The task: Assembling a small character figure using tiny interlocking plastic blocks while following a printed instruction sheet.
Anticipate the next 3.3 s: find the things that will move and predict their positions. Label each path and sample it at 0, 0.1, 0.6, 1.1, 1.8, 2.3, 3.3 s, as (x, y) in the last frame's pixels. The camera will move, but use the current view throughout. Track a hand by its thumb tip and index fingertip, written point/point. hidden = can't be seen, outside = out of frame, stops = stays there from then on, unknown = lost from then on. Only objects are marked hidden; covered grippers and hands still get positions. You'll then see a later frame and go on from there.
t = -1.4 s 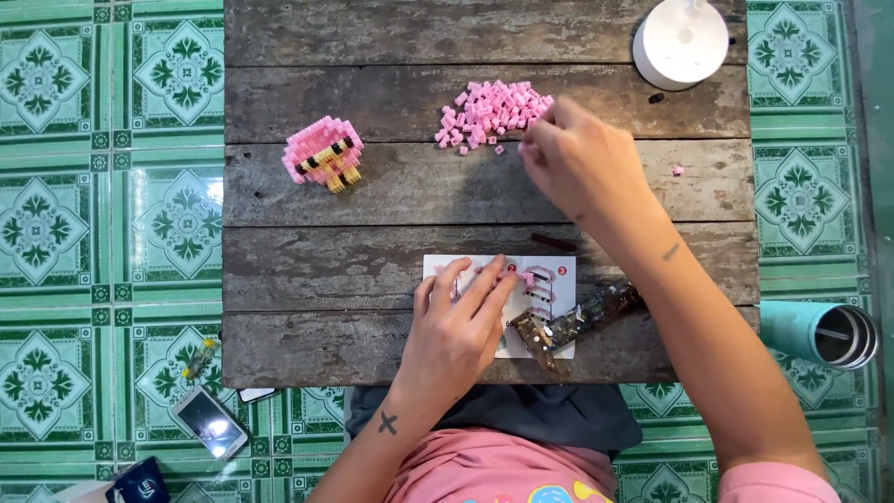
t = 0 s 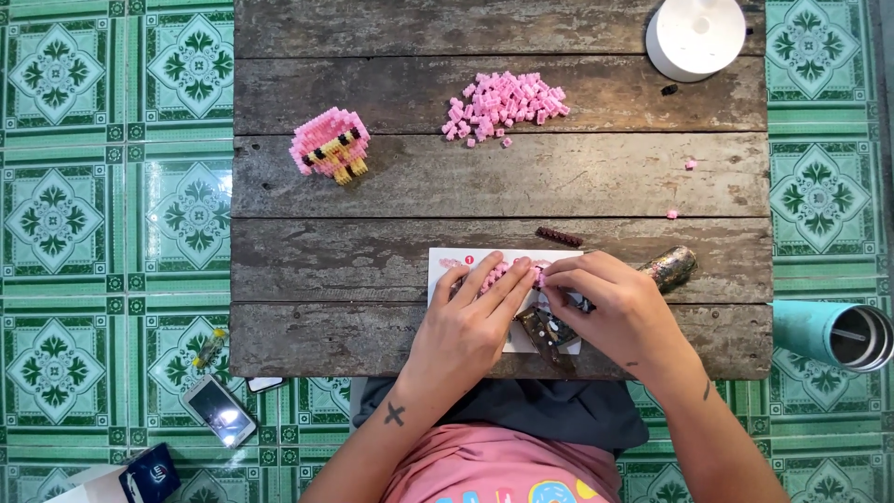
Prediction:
small pink block: hidden hidden hidden hidden (541, 114) (542, 164) (546, 276)
left hand: (505, 306)/(536, 273) (506, 306)/(535, 273) (505, 307)/(534, 273) (506, 307)/(534, 275) (484, 303)/(492, 245) (486, 307)/(506, 248) (492, 300)/(510, 268)
right hand: (547, 284)/(546, 284) (547, 286)/(546, 284) (548, 285)/(547, 285) (547, 288)/(548, 288) (540, 120)/(540, 105) (558, 234)/(552, 227) (553, 284)/(549, 285)

